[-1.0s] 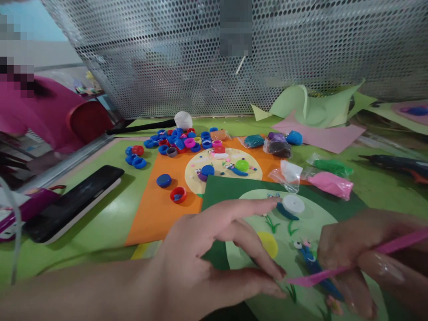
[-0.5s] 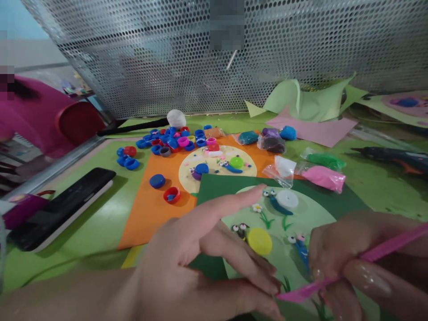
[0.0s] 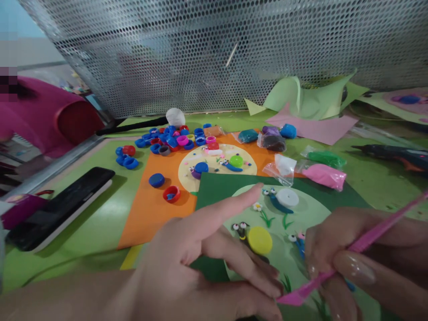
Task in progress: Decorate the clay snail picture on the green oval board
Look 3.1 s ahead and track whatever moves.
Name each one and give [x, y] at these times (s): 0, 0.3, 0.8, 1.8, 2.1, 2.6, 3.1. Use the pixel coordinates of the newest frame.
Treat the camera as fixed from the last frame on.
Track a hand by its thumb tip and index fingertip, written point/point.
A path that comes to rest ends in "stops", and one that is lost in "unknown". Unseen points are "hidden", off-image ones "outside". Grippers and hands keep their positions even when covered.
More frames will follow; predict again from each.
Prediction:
pink plastic sculpting tool: [357, 247] [354, 245] [340, 243] [321, 249] [318, 251] [329, 212] [323, 208]
left hand: [283, 311]/[270, 178] [285, 318]/[265, 180] [278, 316]/[270, 195] outside/[270, 211] outside/[270, 214] [250, 228]/[251, 183] [266, 221]/[281, 179]
right hand: [333, 259]/[314, 271] [333, 262]/[319, 280] [329, 258]/[315, 285] [310, 246]/[306, 279] [308, 240]/[309, 280] [321, 198]/[324, 227] [310, 203]/[310, 228]

